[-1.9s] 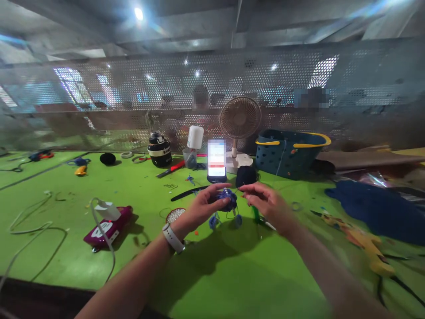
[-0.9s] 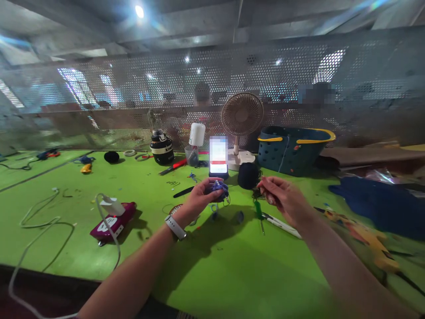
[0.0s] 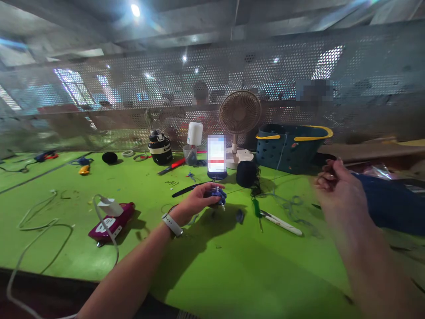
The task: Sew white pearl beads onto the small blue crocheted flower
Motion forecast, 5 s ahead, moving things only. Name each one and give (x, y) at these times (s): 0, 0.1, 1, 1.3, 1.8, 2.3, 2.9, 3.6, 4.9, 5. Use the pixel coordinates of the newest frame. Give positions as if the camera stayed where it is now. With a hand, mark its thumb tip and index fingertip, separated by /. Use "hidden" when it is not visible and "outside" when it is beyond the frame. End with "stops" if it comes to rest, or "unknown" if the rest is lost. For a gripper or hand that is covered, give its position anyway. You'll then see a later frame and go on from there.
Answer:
blue crocheted flower with pearl loop: (217, 196) (217, 197) (226, 202) (223, 201) (226, 201) (223, 197) (223, 197) (216, 189) stops
left hand: (223, 199)/(224, 188) (223, 200)/(224, 189) (226, 208)/(226, 195) (226, 204)/(224, 196) (228, 205)/(228, 191) (222, 200)/(223, 188) (222, 199)/(222, 188) (216, 191)/(216, 183) (212, 190)/(216, 186) (212, 188)/(217, 185)
right hand: (327, 155)/(331, 163) (335, 156)/(337, 163) (237, 204)/(237, 202) (246, 198)/(248, 200) (251, 188)/(251, 191) (246, 191)/(246, 193) (238, 196)/(238, 200) (254, 190)/(256, 195) (269, 178)/(267, 178) (254, 186)/(251, 187)

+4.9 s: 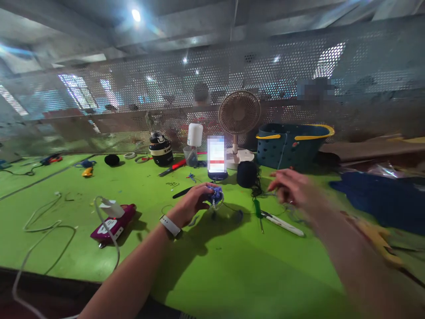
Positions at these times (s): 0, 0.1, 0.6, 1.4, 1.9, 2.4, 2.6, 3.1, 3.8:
blue crocheted flower with pearl loop: (215, 194) (215, 192) (219, 191) (224, 193) (226, 194) (227, 196) (229, 199) (226, 196) (234, 207)
left hand: (212, 190)/(216, 187) (212, 189)/(217, 186) (215, 189)/(214, 187) (226, 197)/(222, 189) (225, 198)/(217, 197) (226, 201)/(220, 196) (230, 204)/(222, 199) (229, 202)/(227, 192) (235, 211)/(233, 202)
right hand: (269, 178)/(267, 178) (254, 187)/(251, 188) (231, 204)/(230, 209) (229, 203)/(230, 206) (230, 205)/(231, 204) (233, 201)/(239, 198) (232, 201)/(239, 198) (238, 197)/(237, 194) (241, 190)/(242, 196)

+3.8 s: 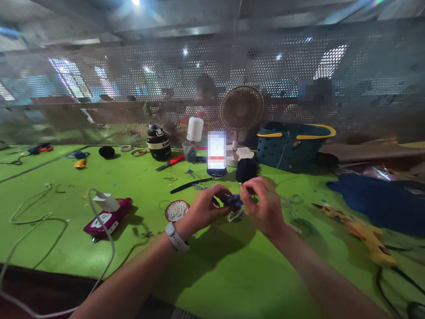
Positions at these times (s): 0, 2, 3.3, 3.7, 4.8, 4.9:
blue crocheted flower with pearl loop: (234, 204) (220, 191) (208, 178) (224, 188) (226, 190) (227, 193)
blue yarn scrap: (237, 213) (237, 213) (244, 195) (241, 198) (233, 206) (234, 207)
left hand: (235, 208)/(233, 199) (221, 194)/(218, 183) (210, 179)/(207, 176) (232, 199)/(220, 182) (229, 203)/(223, 185) (229, 204)/(224, 186)

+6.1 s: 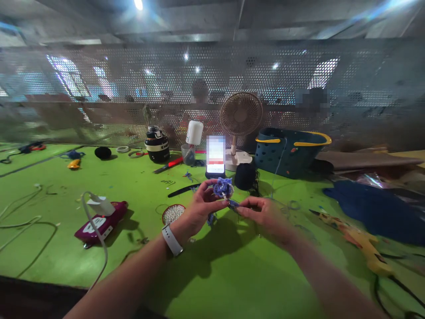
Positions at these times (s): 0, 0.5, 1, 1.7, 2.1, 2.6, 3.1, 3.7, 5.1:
blue crocheted flower with pearl loop: (222, 189) (224, 191) (235, 203) (238, 210) (238, 210) (235, 211) (232, 207) (223, 191) (236, 205)
sewing needle with thread: hidden hidden hidden hidden (249, 188) (246, 192) (243, 196) (249, 196) hidden
blue yarn scrap: (234, 205) (237, 203) (248, 199) (248, 199) (248, 200) (255, 209) (260, 203) (232, 263) (232, 263)
left hand: (229, 204)/(220, 183) (229, 203)/(221, 186) (234, 211)/(233, 202) (236, 217)/(237, 210) (236, 217)/(233, 206) (232, 217)/(231, 201) (229, 213)/(229, 198) (222, 198)/(217, 184) (231, 209)/(235, 203)
right hand: (236, 208)/(237, 212) (242, 199)/(242, 203) (256, 195)/(253, 197) (246, 204)/(245, 204) (252, 195)/(250, 196) (245, 207)/(239, 208) (250, 200)/(244, 200) (251, 200)/(248, 198) (247, 199)/(243, 195)

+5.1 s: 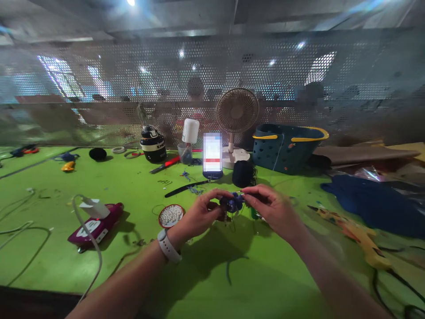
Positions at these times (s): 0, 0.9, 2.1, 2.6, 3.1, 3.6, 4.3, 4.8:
blue crocheted flower with pearl loop: (232, 203) (234, 209) (235, 218) (235, 219) (231, 210) (231, 208) (227, 200) (227, 199)
left hand: (228, 208)/(232, 201) (233, 214)/(231, 208) (233, 211)/(224, 206) (234, 216)/(229, 209) (232, 208)/(228, 204) (230, 206)/(226, 202) (225, 198)/(222, 192) (225, 198)/(221, 193)
right hand: (244, 197)/(240, 193) (242, 202)/(236, 200) (242, 210)/(233, 200) (240, 211)/(230, 201) (242, 207)/(238, 203) (249, 199)/(240, 197) (243, 205)/(235, 203) (244, 205)/(238, 205)

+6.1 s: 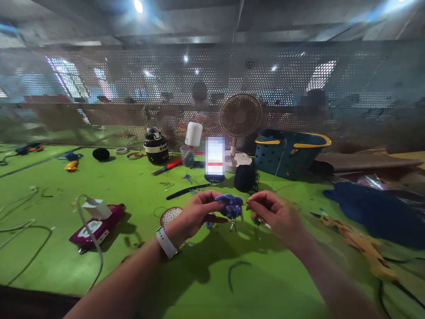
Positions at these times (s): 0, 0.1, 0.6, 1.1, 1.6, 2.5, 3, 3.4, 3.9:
blue crocheted flower with pearl loop: (230, 206) (230, 206) (231, 209) (228, 216) (219, 207) (226, 205) (228, 209) (229, 212) (227, 215)
sewing needle with thread: (247, 202) (248, 200) (248, 199) (246, 202) (244, 204) hidden hidden hidden (252, 193)
left hand: (228, 206)/(223, 201) (228, 205)/(223, 201) (229, 207)/(224, 203) (225, 209)/(221, 207) (218, 203)/(217, 201) (229, 203)/(224, 202) (234, 212)/(230, 207) (234, 214)/(229, 212) (227, 212)/(224, 210)
right hand: (246, 205)/(246, 204) (247, 204)/(248, 201) (248, 200)/(249, 198) (247, 209)/(235, 193) (245, 209)/(242, 206) (234, 209)/(231, 206) (231, 210)/(225, 208) (233, 209)/(233, 213) (251, 190)/(250, 196)

